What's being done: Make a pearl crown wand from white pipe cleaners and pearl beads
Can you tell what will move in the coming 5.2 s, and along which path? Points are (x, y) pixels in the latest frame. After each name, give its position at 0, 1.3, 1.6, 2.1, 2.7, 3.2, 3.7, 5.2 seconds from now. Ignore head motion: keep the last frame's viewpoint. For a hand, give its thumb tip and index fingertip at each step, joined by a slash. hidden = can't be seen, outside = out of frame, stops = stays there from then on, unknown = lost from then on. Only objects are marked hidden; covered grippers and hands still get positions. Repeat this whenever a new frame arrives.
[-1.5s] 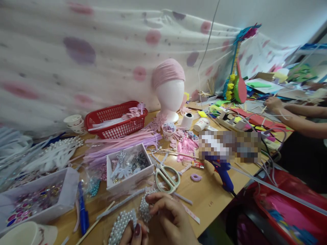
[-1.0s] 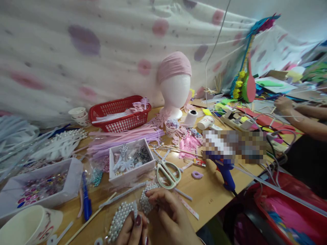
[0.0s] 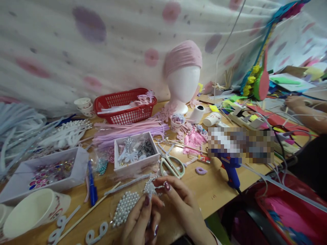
white twisted pipe cleaner stem: (150, 208) (161, 212) (162, 209) (161, 210) (162, 202) (157, 236) (152, 203) (147, 234)
left hand: (151, 195)/(158, 207) (162, 204)/(173, 221) (163, 207)/(173, 211) (161, 207)/(171, 216) (156, 204)/(163, 195) (167, 220)/(166, 232) (144, 208)/(150, 216) (154, 205)/(157, 219)
right hand: (166, 186)/(157, 183) (162, 195)/(160, 199) (164, 193)/(161, 199) (165, 196)/(163, 202) (171, 185)/(168, 190) (170, 191)/(169, 196) (164, 188)/(164, 196) (162, 181)/(155, 188)

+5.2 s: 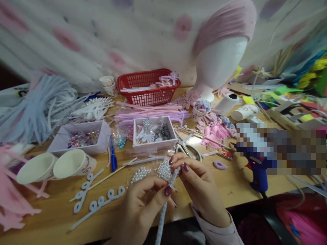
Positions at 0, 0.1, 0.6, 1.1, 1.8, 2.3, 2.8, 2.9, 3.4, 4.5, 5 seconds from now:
blue hot glue gun: (258, 164) (258, 164) (258, 164) (258, 164) (258, 164) (258, 164) (258, 164) (258, 164) (258, 164) hidden (222, 202)
white twisted pipe cleaner stem: (164, 208) (164, 208) (176, 179) (169, 184) (151, 170) (152, 175) (147, 182) (151, 174) (146, 189) (143, 178) (136, 189)
left hand: (172, 185)/(172, 197) (172, 184)/(173, 195) (175, 180)/(174, 195) (165, 166)/(162, 173) (152, 166)/(146, 165) (167, 175)/(160, 170) (167, 180)/(162, 178) (168, 179)/(162, 176) (166, 181)/(162, 183) (161, 171)/(152, 174) (157, 176)/(152, 181)
right hand: (183, 165)/(174, 169) (183, 164)/(174, 169) (183, 163)/(182, 171) (212, 151)/(205, 172) (181, 177)/(176, 177) (183, 180)/(179, 183) (178, 184)/(185, 194) (179, 184)/(183, 192) (176, 183)/(179, 188) unknown

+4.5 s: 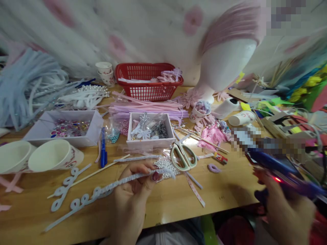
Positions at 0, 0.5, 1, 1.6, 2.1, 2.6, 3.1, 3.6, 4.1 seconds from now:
blue hot glue gun: hidden (224, 213) (221, 212) (216, 211) (263, 168) (257, 169) stops
white twisted pipe cleaner stem: (135, 178) (126, 190) (124, 194) (125, 193) (130, 188) (141, 182) (155, 185) (139, 200) (148, 194)
left hand: (157, 172)/(146, 174) (152, 176)/(145, 182) (156, 176)/(148, 185) (151, 177)/(145, 184) (155, 175)/(147, 181) (170, 177)/(157, 178) (174, 187)/(162, 185) (172, 201)/(165, 215) (177, 201)/(160, 207)

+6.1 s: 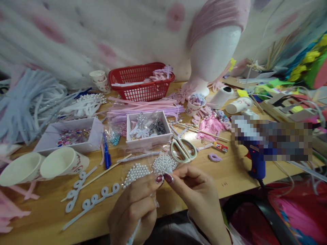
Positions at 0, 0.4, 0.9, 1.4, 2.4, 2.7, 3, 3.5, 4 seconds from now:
white twisted pipe cleaner stem: (146, 204) (134, 174) (155, 172) (170, 177) (175, 178) (175, 178) (170, 179) (160, 179) (144, 190)
right hand: (166, 174)/(170, 185) (171, 181)/(175, 175) (171, 174)/(169, 166) (177, 182)/(176, 174) (173, 181)/(180, 178) (171, 182)/(178, 178) (195, 173)/(183, 166) (247, 149)/(235, 175) (184, 150)/(188, 154)

